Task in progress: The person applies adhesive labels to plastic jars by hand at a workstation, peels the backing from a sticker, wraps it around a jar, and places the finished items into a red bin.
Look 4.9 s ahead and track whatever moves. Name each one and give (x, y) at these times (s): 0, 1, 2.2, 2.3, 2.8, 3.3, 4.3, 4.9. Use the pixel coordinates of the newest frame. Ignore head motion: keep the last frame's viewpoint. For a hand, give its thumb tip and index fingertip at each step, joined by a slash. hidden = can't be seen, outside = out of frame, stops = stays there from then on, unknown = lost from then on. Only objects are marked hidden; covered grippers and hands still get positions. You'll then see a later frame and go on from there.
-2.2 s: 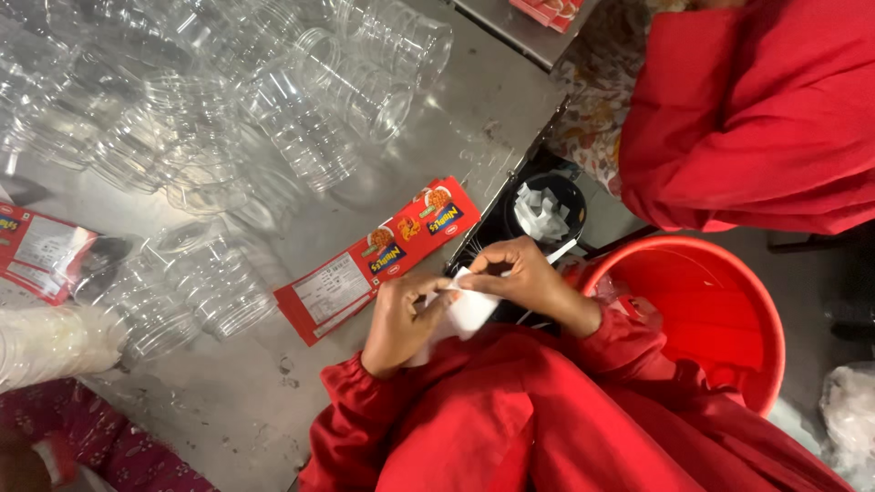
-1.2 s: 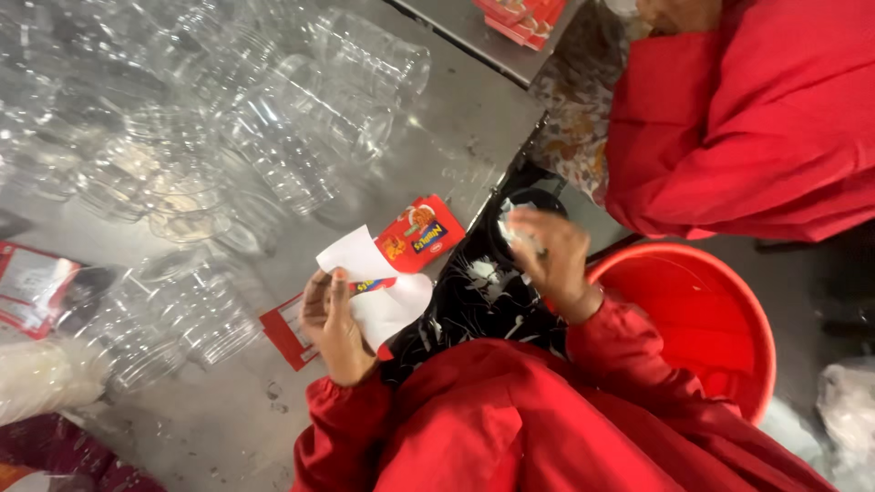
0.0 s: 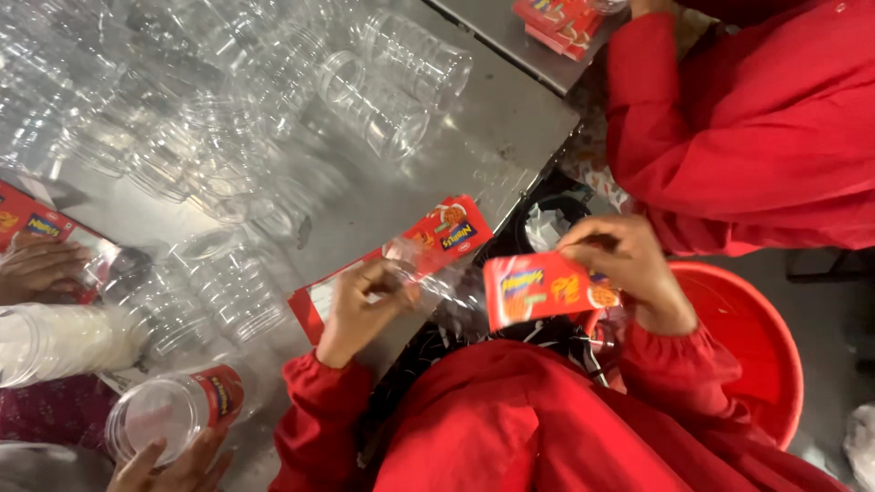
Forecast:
red Nibbles label: (550, 287) (475, 265) hidden hidden hidden hidden hidden hidden
clear plastic jar: (440, 284) (491, 250) (615, 358) hidden hidden hidden hidden hidden
red Nibbles label: (394, 262) (394, 262) (380, 271) (382, 271) (450, 179) (377, 236) (369, 263) (478, 217)
left hand: (419, 292)/(415, 272) (434, 250)/(435, 233) (432, 271)/(433, 248) (436, 265)/(433, 258) (446, 275)/(422, 233) (422, 261)/(427, 256) (409, 259)/(409, 253) (355, 270)/(350, 238)
right hand: (568, 254)/(564, 250) (558, 269)/(531, 269) (577, 283)/(573, 262) (527, 273)/(526, 248) (546, 207)/(545, 207) (451, 252)/(444, 243) (438, 247)/(433, 239) (581, 197)/(572, 195)

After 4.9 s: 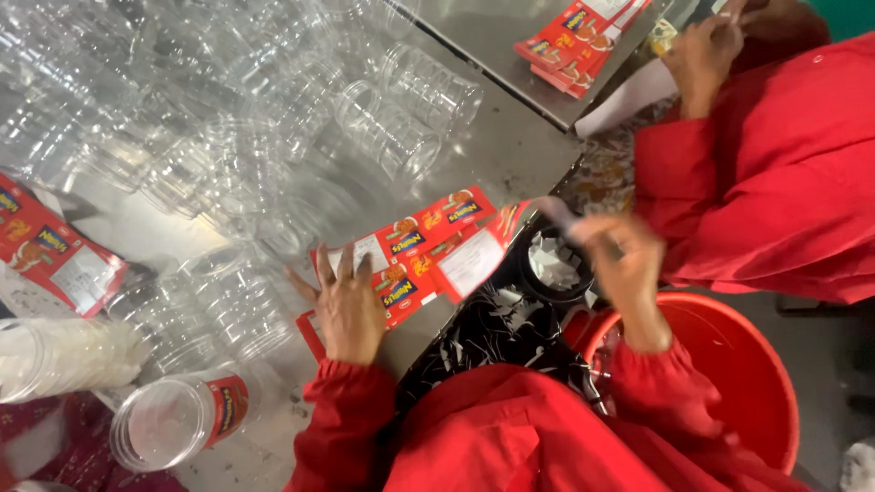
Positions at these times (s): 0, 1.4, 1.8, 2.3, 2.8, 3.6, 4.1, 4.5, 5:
red Nibbles label: (492, 243) (472, 300) (462, 299) (469, 300) (496, 372) (468, 337) (447, 313) (491, 274) (572, 311)
clear plastic jar: (388, 131) (388, 131) (388, 131) (388, 131) (388, 131) (388, 131) (388, 131) (388, 131) (427, 137)
left hand: (368, 288)/(365, 257) (469, 317)/(475, 312) (467, 322)/(472, 310) (464, 321)/(462, 320) (492, 332)/(485, 317) (463, 318)/(465, 315) (427, 298)/(424, 294) (468, 267)/(465, 253) (411, 173)/(409, 129)
right hand: (589, 229)/(581, 227) (501, 285)/(500, 281) (477, 321)/(477, 306) (519, 302)/(509, 295) (483, 348)/(488, 334) (476, 324)/(470, 309) (544, 249)/(556, 253) (504, 311)/(494, 305) (609, 302)/(596, 292)

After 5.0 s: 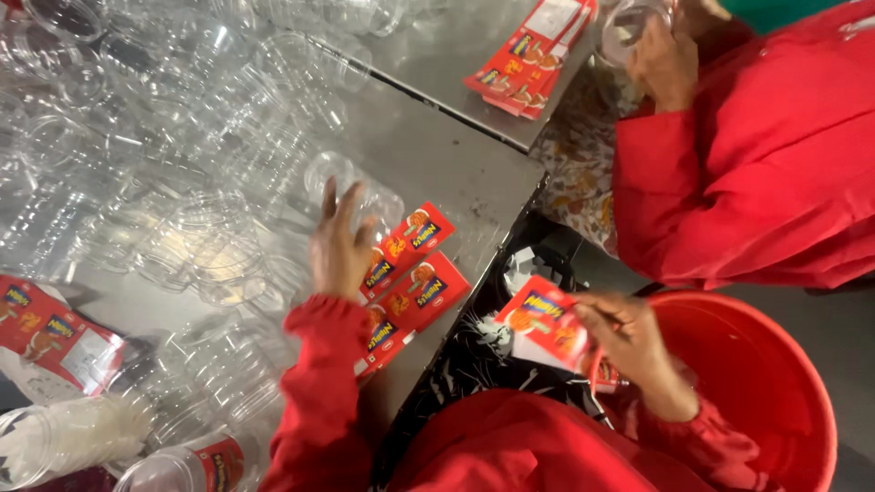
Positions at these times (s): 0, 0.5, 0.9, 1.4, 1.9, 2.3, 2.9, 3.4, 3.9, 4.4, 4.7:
red Nibbles label: (550, 325) (553, 324) (459, 401) (473, 338) (482, 314) (498, 324) hidden hidden hidden hidden hidden
clear plastic jar: (355, 198) (405, 334) (461, 402) (475, 332) (476, 316) (464, 332) hidden hidden hidden hidden hidden
red Nibbles label: (390, 314) (390, 314) (390, 314) (390, 314) (390, 314) (390, 314) (381, 330) (446, 362) (439, 353) (479, 334) (480, 395)
left hand: (371, 221)/(360, 181) (380, 331)/(345, 294) (446, 392)/(435, 382) (434, 352)/(430, 314) (459, 356)/(437, 302) (489, 360)/(470, 337) (426, 330)/(424, 320) (457, 361)/(458, 348) (440, 352)/(440, 347) (415, 356)/(389, 333) (463, 381)/(461, 371)
right hand: (584, 309)/(570, 301) (576, 296)/(569, 290) (454, 372)/(461, 356) (553, 317)/(522, 311) (498, 375)/(499, 371) (519, 319)/(528, 268) (512, 326)/(509, 296) (472, 356)/(473, 342) (526, 290)/(513, 297) (497, 329)/(497, 342) (491, 383)/(507, 373)

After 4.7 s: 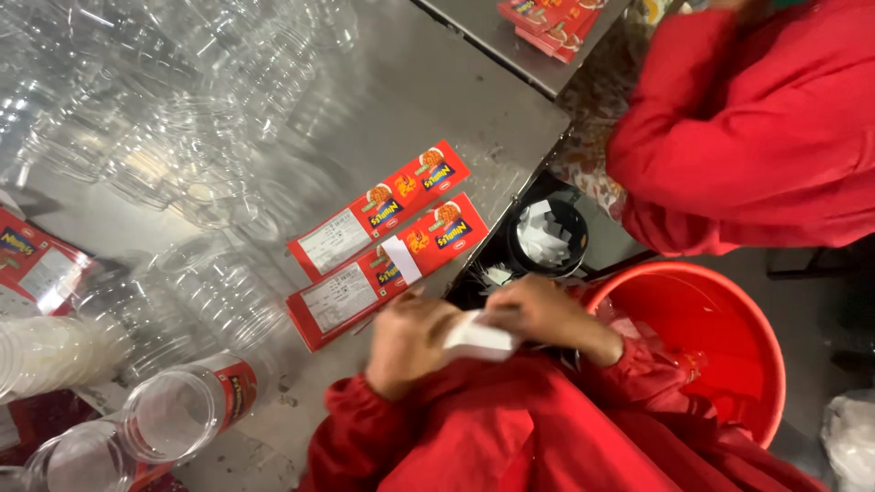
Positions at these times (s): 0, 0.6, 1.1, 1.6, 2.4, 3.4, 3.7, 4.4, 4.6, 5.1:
red Nibbles label: (479, 338) (450, 310) (427, 289) (446, 242) (584, 260) (476, 281) (480, 249) (507, 280) (511, 282) (578, 262)
clear plastic jar: hidden hidden hidden hidden (394, 240) (494, 272) (494, 240) (507, 280) (506, 283) (579, 262)
left hand: (460, 323)/(459, 313) (446, 294)/(447, 285) (411, 273)/(409, 266) (425, 236)/(423, 221) (403, 252)/(358, 228) (448, 275)/(447, 255) (447, 269)/(443, 242) (478, 300)/(473, 257) (486, 301)/(473, 252) (503, 277)/(505, 258)
right hand: (485, 328)/(501, 321) (462, 293)/(461, 272) (537, 212)/(533, 235) (460, 298)/(458, 276) (610, 238)/(605, 227) (541, 259)/(518, 256) (509, 309)/(502, 301) (523, 307)/(529, 289) (522, 293)/(529, 275) (618, 274)/(625, 225)

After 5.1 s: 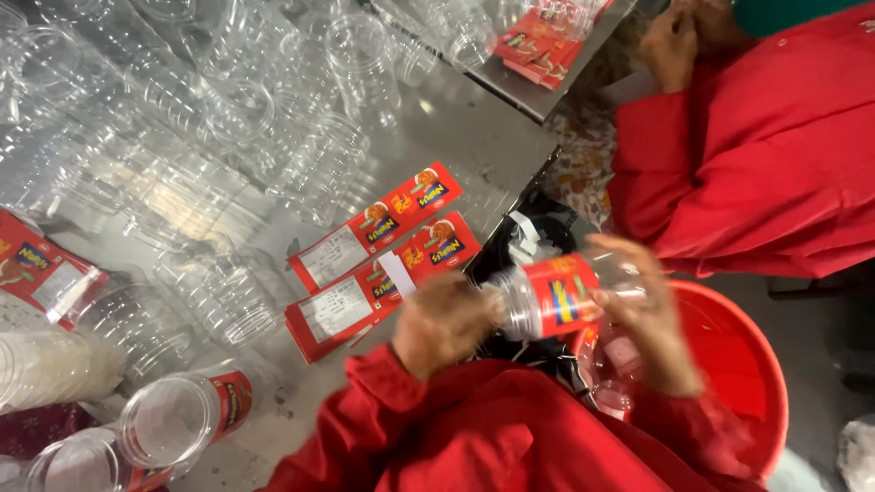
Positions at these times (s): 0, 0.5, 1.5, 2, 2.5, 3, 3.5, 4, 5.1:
clear plastic jar: (563, 295) (586, 313) (635, 353) (635, 353) (635, 353) (635, 353) (635, 353) hidden hidden
red Nibbles label: (375, 227) (375, 226) (386, 339) (473, 319) (495, 383) (473, 358) (460, 338) (458, 328) (400, 310)
left hand: (492, 310)/(492, 292) (418, 212)/(418, 215) (452, 337)/(459, 332) (447, 334)/(442, 337) (487, 353)/(483, 322) (465, 340)/(464, 327) (449, 330)/(454, 320) (449, 321)/(447, 314) (373, 298)/(375, 287)
right hand: (602, 307)/(608, 260) (546, 316)/(541, 289) (469, 340)/(465, 322) (523, 312)/(497, 289) (485, 367)/(488, 356) (478, 339)/(479, 338) (490, 287)/(478, 299) (480, 296)/(479, 301) (561, 270)/(548, 267)

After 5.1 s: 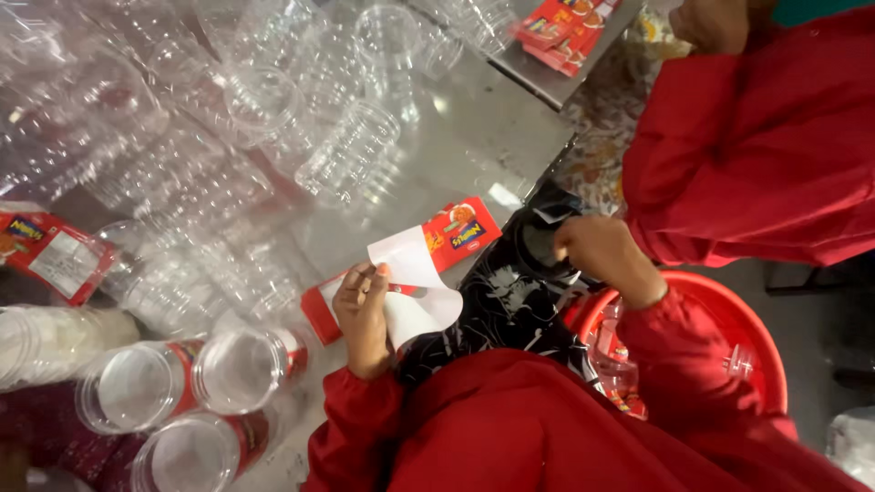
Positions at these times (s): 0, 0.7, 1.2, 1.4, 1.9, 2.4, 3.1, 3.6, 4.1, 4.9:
red Nibbles label: (413, 284) (539, 229) (618, 242) (587, 276) (492, 337) (491, 289) (525, 297) (541, 268) hidden hidden
clear plastic jar: hidden (409, 181) (442, 265) (463, 287) (510, 336) (507, 276) (518, 290) (550, 268) (630, 361) hidden
red Nibbles label: hidden hidden hidden hidden hidden hidden hidden (522, 328) (522, 328) (523, 348)
left hand: (384, 272)/(386, 262) (474, 215)/(460, 196) (450, 257)/(389, 200) (438, 281)/(419, 269) (478, 332)/(487, 294) (465, 284)/(467, 269) (496, 310)/(493, 265) (500, 308)/(489, 276) (499, 327)/(501, 320) (301, 352)/(295, 346)
right hand: (571, 252)/(557, 249) (562, 250)/(557, 242) (655, 250)/(651, 234) (630, 259)/(623, 247) (531, 281)/(533, 271) (552, 287)/(539, 276) (540, 304)/(547, 289) (578, 287)/(614, 236) (605, 305)/(607, 271) outside

